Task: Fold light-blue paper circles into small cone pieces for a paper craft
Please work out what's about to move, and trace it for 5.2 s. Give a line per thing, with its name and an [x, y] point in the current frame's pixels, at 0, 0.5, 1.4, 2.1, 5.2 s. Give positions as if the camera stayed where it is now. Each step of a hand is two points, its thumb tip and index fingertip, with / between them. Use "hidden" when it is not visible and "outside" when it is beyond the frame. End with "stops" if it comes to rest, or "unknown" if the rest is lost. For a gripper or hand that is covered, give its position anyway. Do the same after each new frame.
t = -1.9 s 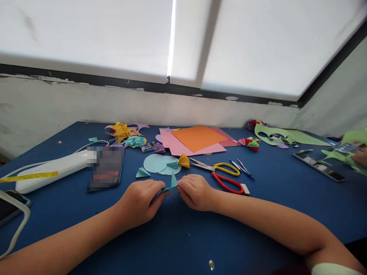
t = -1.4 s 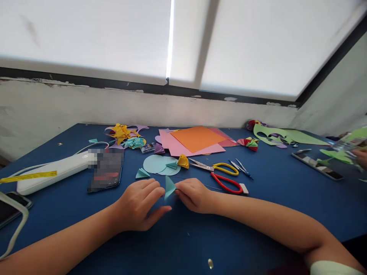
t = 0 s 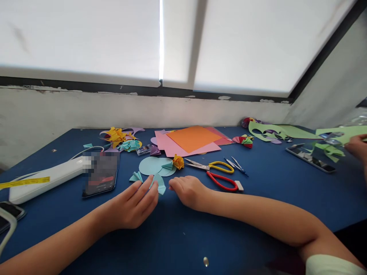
light-blue folded paper piece: [159, 184] [155, 183] [154, 184] [154, 184] [150, 186]
thin metal wire: hidden [192, 179] hidden hidden [136, 185]
left hand: [153, 200]/[157, 194] [153, 198]/[158, 190] [156, 197]/[155, 195] [155, 196]/[153, 194] [196, 262]/[170, 245]
right hand: [170, 187]/[173, 188] [170, 191]/[167, 187] [165, 209]/[157, 182] [165, 211]/[173, 180] [165, 246]/[170, 238]

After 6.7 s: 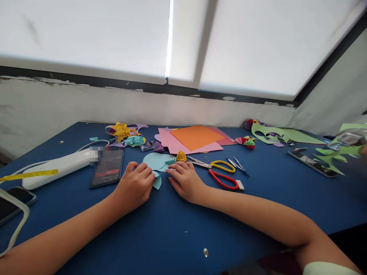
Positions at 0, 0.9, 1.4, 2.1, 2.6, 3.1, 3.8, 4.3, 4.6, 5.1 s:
thin metal wire: [152, 178] [166, 177] hidden hidden [193, 179] [193, 182] [194, 184] [195, 186] [194, 181] [195, 180]
left hand: [153, 177]/[154, 179] [151, 182]/[153, 185] [157, 183]/[160, 187] [158, 189]/[158, 194] [159, 188]/[164, 186] [162, 192]/[165, 191] [159, 190]/[166, 188] [159, 188]/[166, 187] [162, 189]/[166, 188] [162, 187]/[169, 186]
right hand: [171, 179]/[165, 172] [163, 197]/[166, 167] [168, 188]/[169, 182] [173, 188]/[169, 185] [174, 189]/[169, 187] [173, 197]/[171, 193] [172, 188]/[173, 189] [172, 187]/[172, 185] [174, 193]/[171, 188] [176, 195]/[171, 186]

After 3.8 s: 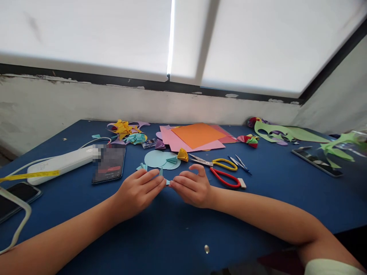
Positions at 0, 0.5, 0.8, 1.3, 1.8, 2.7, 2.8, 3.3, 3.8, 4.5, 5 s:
thin metal wire: [195, 182] [196, 183] [195, 178] [196, 177] [196, 178] [192, 176] [192, 176] [188, 176] [198, 180] stops
left hand: [160, 187]/[167, 185] [160, 185]/[167, 184] [163, 185]/[167, 185] [163, 184]/[170, 183] [163, 184]/[170, 184] [162, 186]/[168, 186] [162, 186]/[169, 187] [164, 188]/[168, 189] [167, 198]/[170, 193] [167, 192]/[168, 188] [167, 192]/[168, 187]
right hand: [173, 185]/[175, 186] [173, 184]/[174, 182] [175, 190]/[172, 185] [177, 192]/[172, 183] [176, 192]/[173, 185] [178, 192]/[171, 187] [176, 191]/[171, 187] [177, 192]/[168, 188] [179, 197]/[169, 188] [177, 198]/[170, 190] [177, 199]/[170, 189]

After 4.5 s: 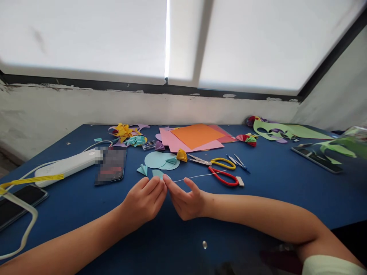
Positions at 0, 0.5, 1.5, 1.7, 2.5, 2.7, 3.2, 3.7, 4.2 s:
left hand: [165, 191]/[166, 187] [166, 191]/[166, 187] [165, 190]/[168, 184] [165, 191]/[168, 185] [164, 189]/[166, 185] [161, 186]/[165, 182] [158, 182]/[161, 180] [165, 189]/[165, 187] [162, 187]/[163, 184]
right hand: [175, 197]/[169, 189] [176, 198]/[168, 188] [175, 193]/[168, 183] [173, 192]/[168, 184] [172, 192]/[167, 185] [175, 192]/[167, 184] [176, 181]/[174, 177] [173, 189]/[172, 185] [173, 190]/[172, 184]

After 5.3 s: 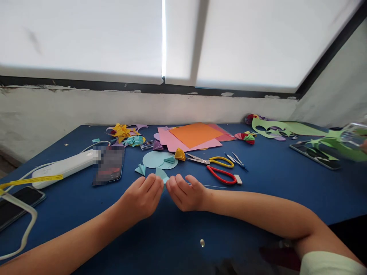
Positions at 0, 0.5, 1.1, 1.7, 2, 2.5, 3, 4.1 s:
light-blue folded paper piece: [162, 176] [163, 179] [164, 176] [165, 181] [165, 184] [165, 184] [156, 173] [162, 184]
thin metal wire: [200, 185] [201, 183] [201, 182] [202, 182] [202, 182] [203, 180] hidden [191, 182]
left hand: [161, 186]/[161, 184] [162, 190]/[163, 187] [161, 187]/[163, 184] [161, 188]/[163, 185] [162, 187]/[163, 184] [162, 188]/[162, 187] [151, 173]/[153, 176] [161, 185]/[157, 191]
right hand: [170, 189]/[168, 183] [168, 191]/[169, 186] [169, 190]/[169, 184] [168, 191]/[169, 184] [169, 190]/[169, 182] [169, 190]/[168, 184] [181, 159]/[179, 158] [171, 200]/[168, 189]

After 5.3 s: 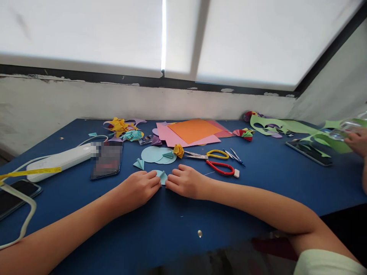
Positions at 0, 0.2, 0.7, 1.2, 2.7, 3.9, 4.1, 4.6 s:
thin metal wire: [192, 178] [191, 175] [192, 174] hidden [191, 170] [189, 164] stops
left hand: [158, 185]/[157, 188] [159, 185]/[155, 189] [159, 186]/[157, 191] [160, 183]/[161, 181] [161, 183]/[164, 183] stops
right hand: [170, 184]/[174, 185] [170, 183]/[174, 187] [169, 188]/[169, 185] [171, 182]/[171, 181] [171, 186]/[169, 178] stops

